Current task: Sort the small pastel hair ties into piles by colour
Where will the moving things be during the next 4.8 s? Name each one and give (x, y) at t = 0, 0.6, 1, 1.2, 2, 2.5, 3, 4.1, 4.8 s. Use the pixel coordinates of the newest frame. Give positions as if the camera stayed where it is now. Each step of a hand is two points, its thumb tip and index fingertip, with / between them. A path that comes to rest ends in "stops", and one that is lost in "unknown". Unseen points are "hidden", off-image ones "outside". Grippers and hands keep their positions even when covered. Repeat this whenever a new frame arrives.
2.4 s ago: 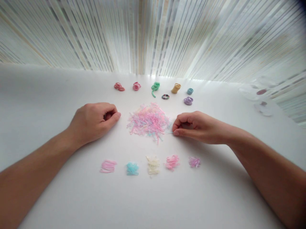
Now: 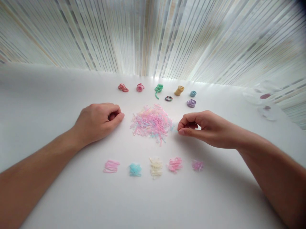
small light blue hair tie: (175, 130) (147, 176) (137, 183) (133, 182) (132, 181) (131, 180) hidden hidden hidden
small light blue hair tie: hidden hidden hidden hidden hidden hidden (163, 143) (169, 141) (170, 142)
right hand: (178, 134)/(182, 137) (157, 169)/(156, 179) (149, 180)/(146, 190) (143, 179)/(143, 188) (143, 181)/(142, 191) (153, 174)/(156, 183) (169, 142)/(168, 147) (178, 142)/(176, 148) (179, 142)/(177, 147)

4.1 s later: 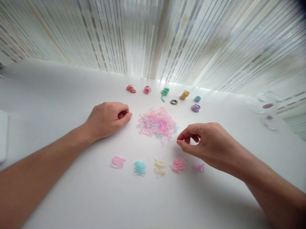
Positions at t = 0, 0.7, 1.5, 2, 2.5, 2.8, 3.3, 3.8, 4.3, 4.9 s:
small light blue hair tie: (173, 142) (174, 143) (173, 149) (172, 159) (168, 168) (159, 180) (144, 189) (140, 181) (139, 178) (139, 177)
right hand: (182, 143)/(179, 149) (183, 143)/(181, 148) (180, 150)/(181, 156) (182, 158)/(182, 167) (181, 167)/(177, 177) (172, 178)/(167, 188) (153, 181)/(154, 195) (149, 177)/(150, 188) (148, 176)/(149, 187) (148, 175)/(149, 186)

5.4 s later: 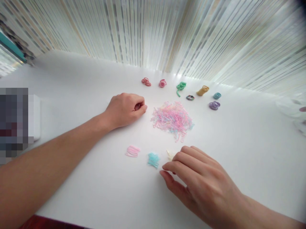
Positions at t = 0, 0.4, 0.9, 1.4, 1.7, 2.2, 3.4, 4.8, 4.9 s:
small light blue hair tie: hidden hidden hidden hidden hidden hidden (175, 135) (184, 137) (184, 138)
small light blue hair tie: hidden hidden hidden hidden hidden hidden (176, 137) (179, 144) (179, 144)
right hand: (166, 168)/(166, 177) (167, 168)/(169, 178) (167, 173)/(171, 185) (167, 178)/(172, 192) (168, 176)/(171, 190) (171, 171)/(173, 183) (182, 137)/(181, 143) (195, 138)/(193, 142) (195, 139)/(193, 143)

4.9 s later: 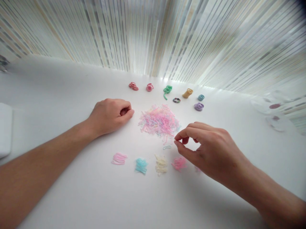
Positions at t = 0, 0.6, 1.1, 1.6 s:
small light blue hair tie: (171, 141) (166, 146) (147, 180) (142, 179)
right hand: (181, 141)/(179, 146) (177, 147)/(175, 153) (158, 182)/(153, 192) (151, 184)/(145, 188)

